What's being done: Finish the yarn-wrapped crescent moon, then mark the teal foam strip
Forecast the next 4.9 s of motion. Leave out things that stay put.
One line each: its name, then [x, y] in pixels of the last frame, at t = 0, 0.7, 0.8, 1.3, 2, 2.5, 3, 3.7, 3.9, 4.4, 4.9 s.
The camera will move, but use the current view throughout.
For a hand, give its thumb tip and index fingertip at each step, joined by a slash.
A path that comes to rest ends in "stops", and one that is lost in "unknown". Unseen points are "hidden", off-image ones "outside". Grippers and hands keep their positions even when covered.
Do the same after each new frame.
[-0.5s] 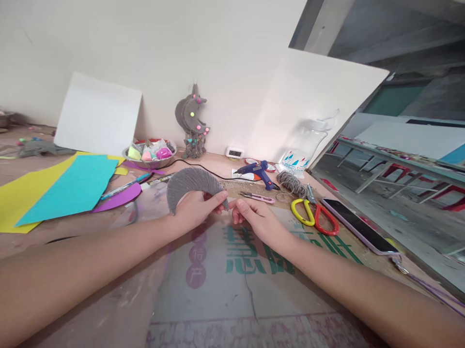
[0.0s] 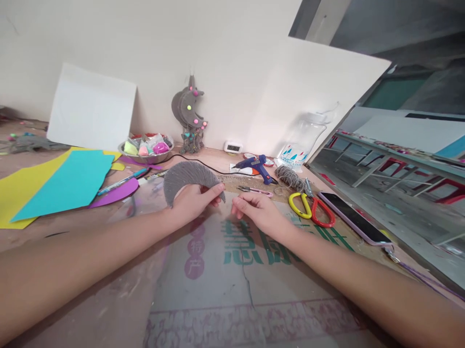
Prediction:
right hand: [232, 199]/[234, 213] outside unknown

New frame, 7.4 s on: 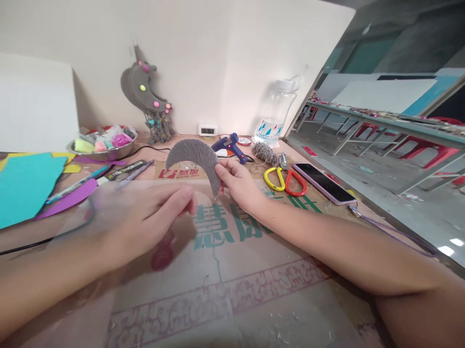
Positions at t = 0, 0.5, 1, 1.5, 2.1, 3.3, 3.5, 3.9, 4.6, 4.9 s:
gray yarn-wrapped crescent moon: [195, 153] [167, 165] [156, 155] [159, 159] [159, 159] [164, 161] [163, 160] [163, 160] [158, 161] [156, 159]
left hand: [188, 189]/[186, 215] [186, 172]/[182, 197] [168, 160]/[179, 181] [185, 167]/[182, 185] [186, 169]/[184, 188] [192, 176]/[188, 195] [191, 176]/[187, 195] [190, 173]/[186, 191] [192, 176]/[188, 191] [189, 173]/[188, 191]
right hand: [214, 165]/[214, 170] [198, 177]/[202, 189] [192, 197]/[199, 197] [193, 197]/[201, 200] [197, 189]/[201, 198] [205, 174]/[207, 182] [203, 179]/[207, 180] [201, 180]/[204, 195] [213, 168]/[217, 170] [228, 161]/[228, 162]

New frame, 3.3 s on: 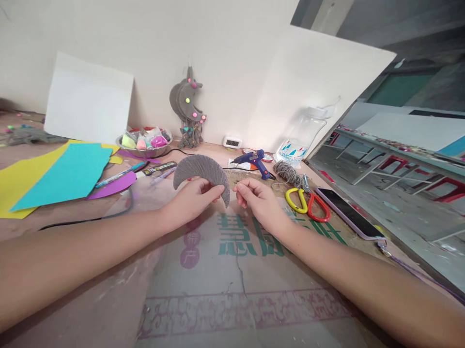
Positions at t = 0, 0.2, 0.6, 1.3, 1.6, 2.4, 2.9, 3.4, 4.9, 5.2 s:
pink thread snips: [253, 185] [253, 185] [253, 185] [253, 185] [251, 186] [240, 191] [234, 193] stops
right hand: [237, 185]/[236, 192] [234, 189]/[236, 191] [232, 190]/[232, 205] [243, 181]/[245, 183] [255, 176]/[253, 176] [241, 192]/[234, 182] [236, 198]/[230, 190] stops

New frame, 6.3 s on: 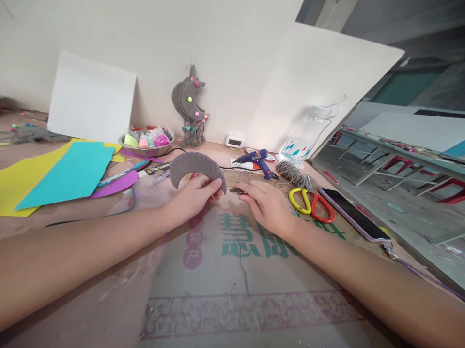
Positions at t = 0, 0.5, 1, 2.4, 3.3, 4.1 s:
left hand: [223, 178]/[220, 195] [225, 178]/[220, 196] [225, 180]/[220, 197] [225, 180]/[220, 197] [230, 192]/[215, 205] [227, 186]/[220, 200]

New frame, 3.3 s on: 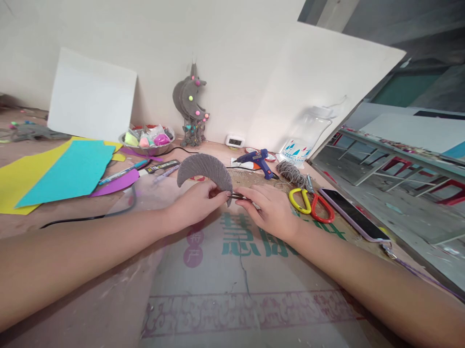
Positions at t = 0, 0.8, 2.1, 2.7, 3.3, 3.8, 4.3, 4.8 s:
pink thread snips: [239, 196] [248, 188] [234, 197] [235, 197] [235, 196] [236, 197] [248, 191] [246, 191]
left hand: [230, 192]/[216, 204] [228, 185]/[220, 199] stops
right hand: [239, 201]/[236, 191] [248, 192]/[241, 188] [238, 201]/[234, 194] [239, 201]/[234, 194] [239, 200]/[235, 193] [239, 201]/[234, 195] [240, 196]/[240, 185] [241, 196]/[239, 187]

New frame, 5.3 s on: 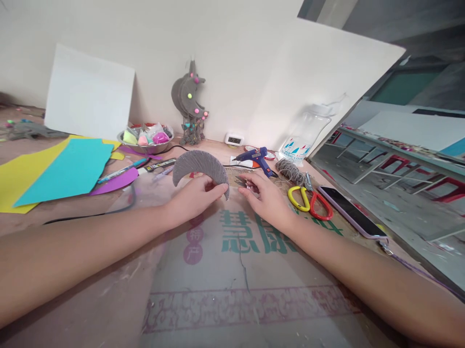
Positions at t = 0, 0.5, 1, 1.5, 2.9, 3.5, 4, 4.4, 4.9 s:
gray yarn-wrapped crescent moon: [201, 162] [196, 160] [200, 164] [196, 161] [198, 163] [215, 165] [225, 180] [236, 199] [235, 194]
pink thread snips: [248, 184] [243, 184] [238, 185] [233, 186] hidden hidden hidden hidden hidden
left hand: [228, 185]/[217, 201] [226, 182]/[212, 198] [228, 181]/[215, 198] [224, 176]/[216, 194] [226, 181]/[218, 197] [234, 197]/[219, 209] [219, 172]/[219, 199] [235, 191]/[229, 206] [226, 177]/[221, 191]
right hand: [241, 188]/[240, 177] [223, 203]/[229, 204] [227, 194]/[232, 204] [235, 186]/[234, 202] [243, 190]/[233, 179] [237, 188]/[234, 191] [237, 192]/[237, 206] [239, 185]/[240, 198] [242, 182]/[243, 196]

